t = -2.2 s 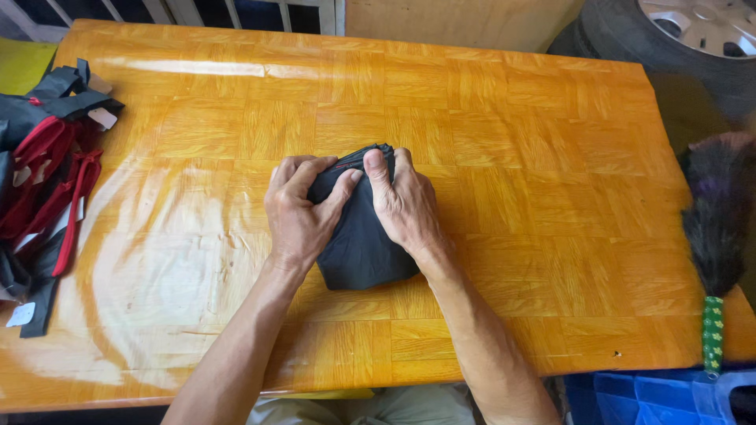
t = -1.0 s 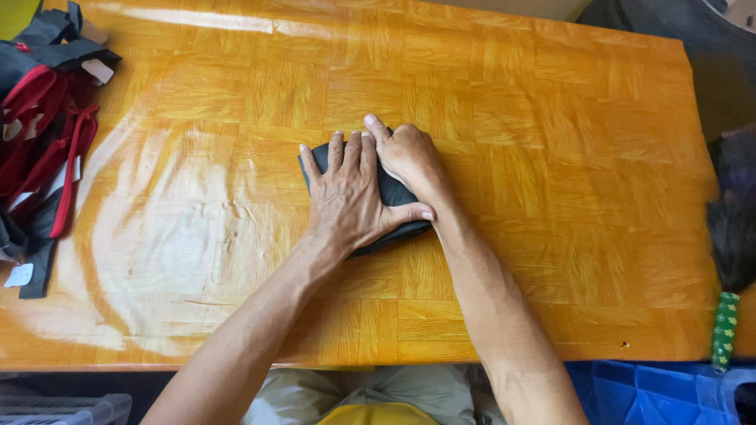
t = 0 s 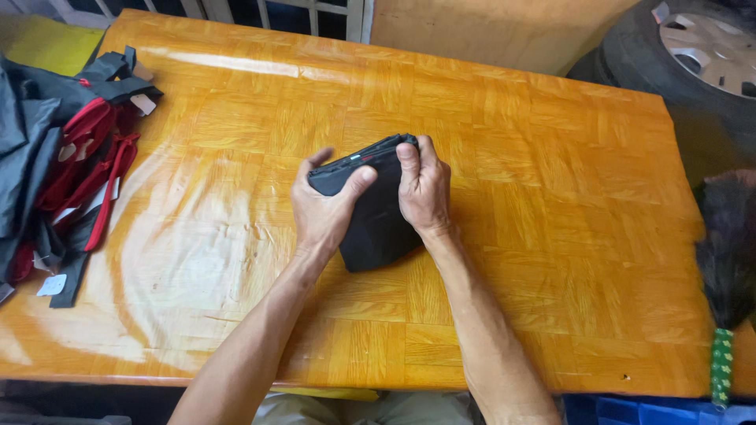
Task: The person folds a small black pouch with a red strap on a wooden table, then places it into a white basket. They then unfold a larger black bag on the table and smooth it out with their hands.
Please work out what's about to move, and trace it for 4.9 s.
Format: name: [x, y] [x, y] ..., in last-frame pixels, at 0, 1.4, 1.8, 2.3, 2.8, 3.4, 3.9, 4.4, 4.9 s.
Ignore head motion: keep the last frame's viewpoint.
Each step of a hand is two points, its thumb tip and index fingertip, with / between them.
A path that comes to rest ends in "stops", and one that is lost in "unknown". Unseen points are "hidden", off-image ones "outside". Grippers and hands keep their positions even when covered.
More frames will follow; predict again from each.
folded black fabric bundle: [372, 207] [389, 259] [377, 231] [382, 265] [383, 245] [385, 245] [383, 229] stops
left hand: [377, 181]/[331, 155] [409, 230]/[393, 168] [368, 191]/[360, 168] [395, 232]/[365, 236] [362, 193]/[349, 212] [361, 202]/[352, 208] [365, 190]/[352, 207] [362, 194]/[348, 211] [413, 234]/[388, 190]
right hand: [408, 151]/[407, 161] [376, 181]/[387, 190] [382, 178]/[403, 197] [381, 189]/[382, 189] [357, 192]/[362, 161] [348, 205]/[376, 151] [360, 214]/[377, 180] [359, 213]/[382, 179] [390, 249]/[394, 169]

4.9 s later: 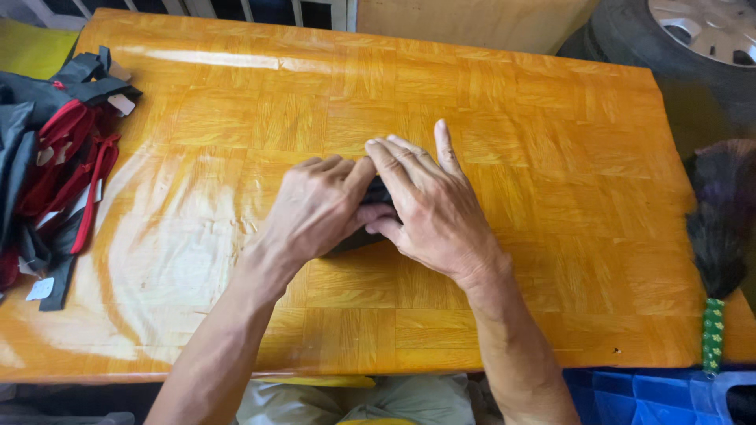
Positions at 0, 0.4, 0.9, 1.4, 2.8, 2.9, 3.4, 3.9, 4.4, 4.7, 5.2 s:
folded black fabric bundle: [366, 215] [381, 242] [377, 239] [377, 242] [366, 214] [365, 213] [364, 211] [365, 211] [360, 210] [332, 206] [247, 212]
left hand: [397, 217]/[369, 175] [394, 229]/[374, 184] [369, 234]/[347, 193] [392, 230]/[363, 196] [382, 211]/[359, 164] [382, 210]/[359, 162] [375, 214]/[348, 154] [392, 232]/[360, 165] [390, 236]/[356, 162] [357, 231]/[318, 161] [271, 227]/[207, 172]
right hand: [375, 234]/[372, 152] [370, 254]/[372, 181] [381, 245]/[386, 197] [371, 204]/[376, 185] [380, 152]/[391, 171] [380, 152]/[391, 169] [381, 150]/[391, 171] [381, 152]/[392, 174] [372, 156]/[394, 170] [338, 152]/[363, 164] [238, 156]/[276, 162]

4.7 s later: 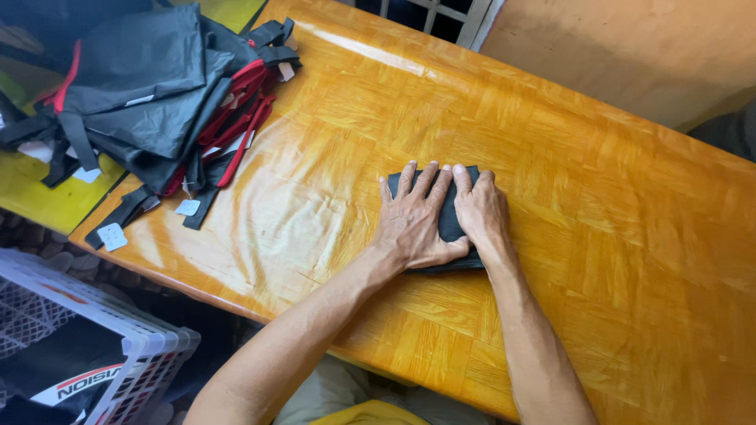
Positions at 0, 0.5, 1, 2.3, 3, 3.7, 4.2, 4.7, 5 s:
folded black fabric bundle: [442, 220] [365, 199] [352, 199] [538, 263] [552, 265] [592, 283] [569, 288] [585, 280] [588, 282]
black pouch with red zipper: [132, 61] [132, 61] [132, 61] [391, 184] [458, 210] [437, 227] [430, 226] [463, 234] [466, 207]
left hand: [468, 253]/[451, 176] [393, 223]/[354, 156] [260, 109]/[260, 102] [440, 232]/[448, 227] [486, 306]/[507, 280] [522, 246]/[532, 225] [502, 219]/[508, 219] [523, 227]/[544, 223] [535, 222]/[559, 219]
right hand: [463, 171]/[476, 189] [373, 147]/[397, 160] [354, 147]/[384, 154] [553, 214]/[565, 233] [579, 218]/[580, 239] [630, 224]/[621, 240] [585, 227]/[586, 238] [586, 236]/[608, 231] [535, 243]/[567, 222]

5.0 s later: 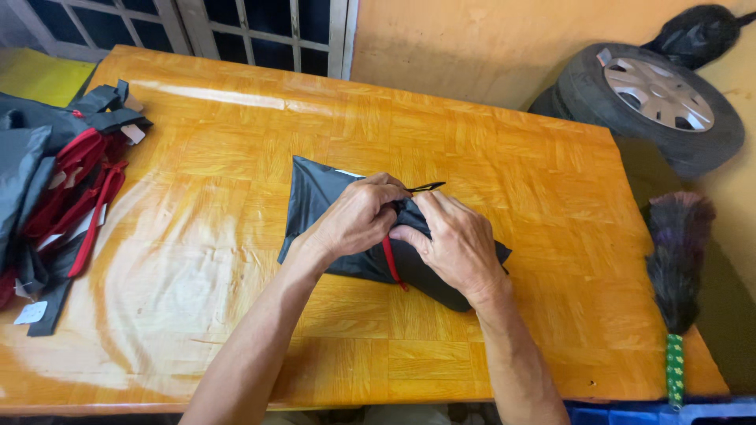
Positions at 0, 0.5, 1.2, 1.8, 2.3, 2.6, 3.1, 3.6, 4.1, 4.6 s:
folded black fabric bundle: [446, 257] [443, 262] [445, 268] [435, 279] [424, 237] [410, 248] [405, 262] [398, 267] [400, 249] [393, 247]
black pouch with red zipper: [334, 222] [334, 220] [337, 215] [334, 226] [424, 125] [409, 138] [414, 177] [406, 193] [400, 199] [398, 197]
left hand: [393, 218]/[413, 209] [389, 212]/[413, 205] [400, 227]/[412, 204] [404, 234]/[413, 212] [419, 198]/[344, 142] [413, 220]/[390, 186] [404, 254]/[389, 213] [393, 239]/[375, 196] [402, 229]/[372, 177] [379, 239]/[392, 207]
right hand: [396, 237]/[417, 211] [394, 243]/[419, 210] [405, 249]/[424, 211] [403, 240]/[416, 213] [460, 194]/[477, 193] [430, 232]/[451, 195] [435, 255]/[439, 228] [418, 233]/[433, 194] [421, 218]/[432, 188] [406, 251]/[410, 210]

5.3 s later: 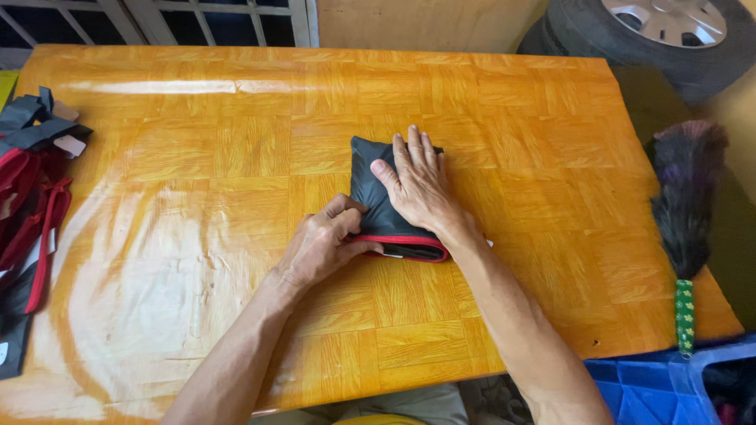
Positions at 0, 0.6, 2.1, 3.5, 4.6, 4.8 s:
black pouch with red zipper: [396, 198] [395, 200] [374, 185] [379, 157] [398, 150] [374, 173]
left hand: [378, 253]/[353, 239] [400, 221]/[385, 167] [383, 193]/[393, 167] [354, 211]/[374, 166] [398, 184]/[369, 145] [425, 247]/[427, 207]
right hand: [377, 171]/[397, 145] [381, 182]/[399, 153] [378, 254]/[370, 186] [369, 235]/[390, 160] [436, 156]/[441, 132] [442, 148]/[418, 146]

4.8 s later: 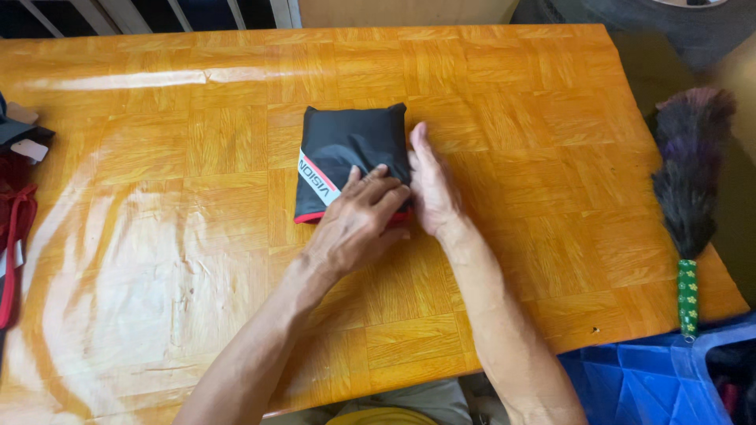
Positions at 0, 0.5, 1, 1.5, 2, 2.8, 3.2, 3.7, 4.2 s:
black pouch with red zipper: [352, 163] [353, 165] [356, 164] [357, 166] [352, 173] [352, 191] [347, 174] stops
left hand: [411, 240]/[410, 197] [369, 203]/[347, 145] [353, 162]/[353, 149] [357, 170]/[295, 135] [333, 143]/[332, 155] [318, 142]/[311, 163] [310, 133]/[302, 152] [358, 172]/[335, 140] [357, 173]/[348, 142]
right hand: [423, 132]/[401, 130] [354, 177]/[362, 136] [354, 142]/[367, 140] [364, 141]/[411, 119] [358, 138]/[362, 147] [377, 115]/[364, 145] [386, 110]/[376, 126] [351, 150]/[355, 123] [352, 155]/[356, 127]

